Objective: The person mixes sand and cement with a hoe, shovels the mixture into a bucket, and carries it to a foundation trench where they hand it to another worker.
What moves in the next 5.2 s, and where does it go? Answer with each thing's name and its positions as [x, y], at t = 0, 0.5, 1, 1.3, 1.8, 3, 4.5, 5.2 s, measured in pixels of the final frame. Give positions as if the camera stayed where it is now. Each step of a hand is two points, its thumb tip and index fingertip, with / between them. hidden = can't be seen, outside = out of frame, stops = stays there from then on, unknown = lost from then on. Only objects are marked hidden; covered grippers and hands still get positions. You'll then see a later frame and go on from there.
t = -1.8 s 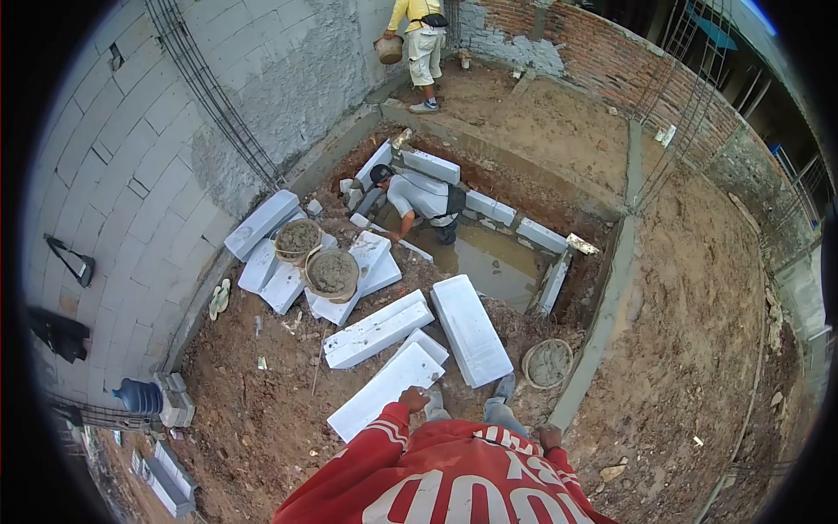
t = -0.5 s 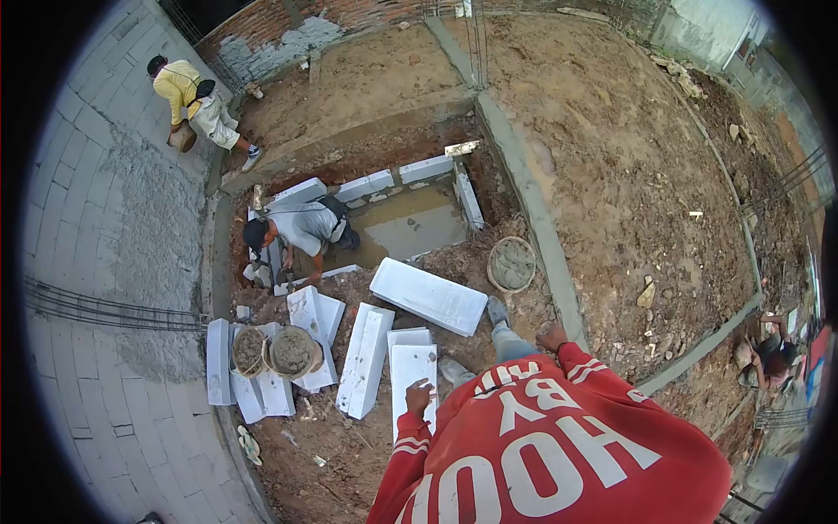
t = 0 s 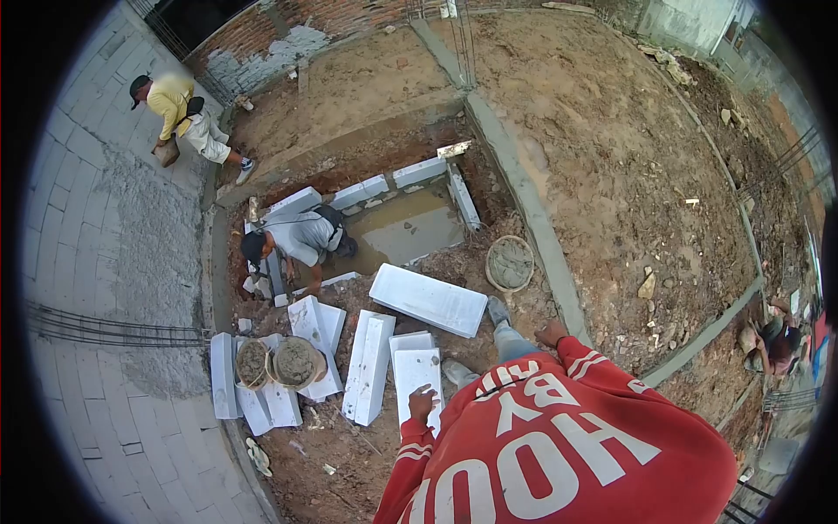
left hand: [432, 387]/[431, 381] [431, 387]/[430, 381] [430, 384]/[431, 383] [431, 384]/[431, 381] [430, 384]/[429, 382] [438, 384]/[429, 385] [445, 419]/[443, 414] [491, 413]/[485, 415]
right hand: [536, 328]/[539, 331] [534, 326]/[538, 329] [532, 327]/[536, 332] [531, 327]/[537, 333] [533, 328]/[538, 325] [533, 327]/[538, 325] [563, 293]/[568, 292] [506, 294]/[509, 285]

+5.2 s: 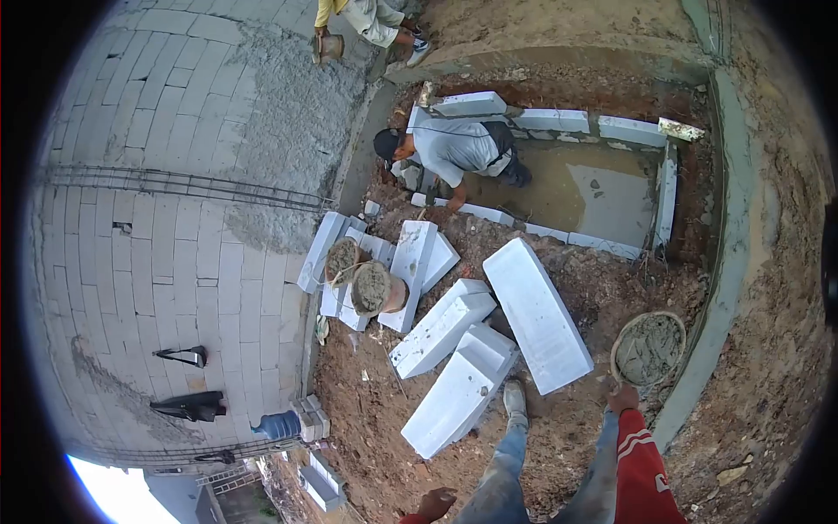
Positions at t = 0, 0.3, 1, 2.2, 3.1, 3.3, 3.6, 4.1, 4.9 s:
bucket of wet mortar: [648, 348] [648, 351] [654, 372] [666, 421] [679, 425] [683, 424] [701, 413] [706, 395] [712, 389]
left hand: [455, 495]/[454, 488] [477, 474]/[479, 468] [458, 476]/[456, 469] [472, 432]/[457, 424] [466, 409]/[467, 397] [451, 403]/[452, 393] [447, 374]/[449, 368] [482, 345]/[479, 339] [525, 333]/[522, 324]
right hand: [607, 391]/[622, 380] [638, 383]/[645, 382] [663, 381]/[667, 384] [689, 444]/[683, 452] [699, 448]/[694, 453] [710, 444]/[706, 448] [724, 442]/[719, 441] [734, 419]/[728, 426] [737, 410]/[732, 414]

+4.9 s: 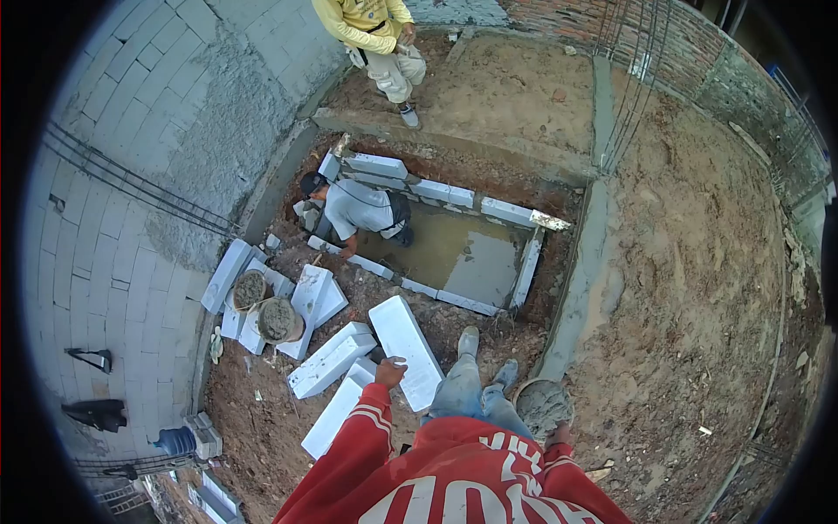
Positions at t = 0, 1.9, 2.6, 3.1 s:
bucket of wet mortar: [543, 406] [511, 341] [494, 192] [493, 141]
left hand: [407, 363]/[404, 358] [382, 407]/[376, 405] [394, 434]/[388, 434] [400, 438]/[398, 437]
right hand: [561, 417]/[558, 420] [530, 340]/[531, 343] [530, 168]/[532, 170] [502, 75]/[509, 77]

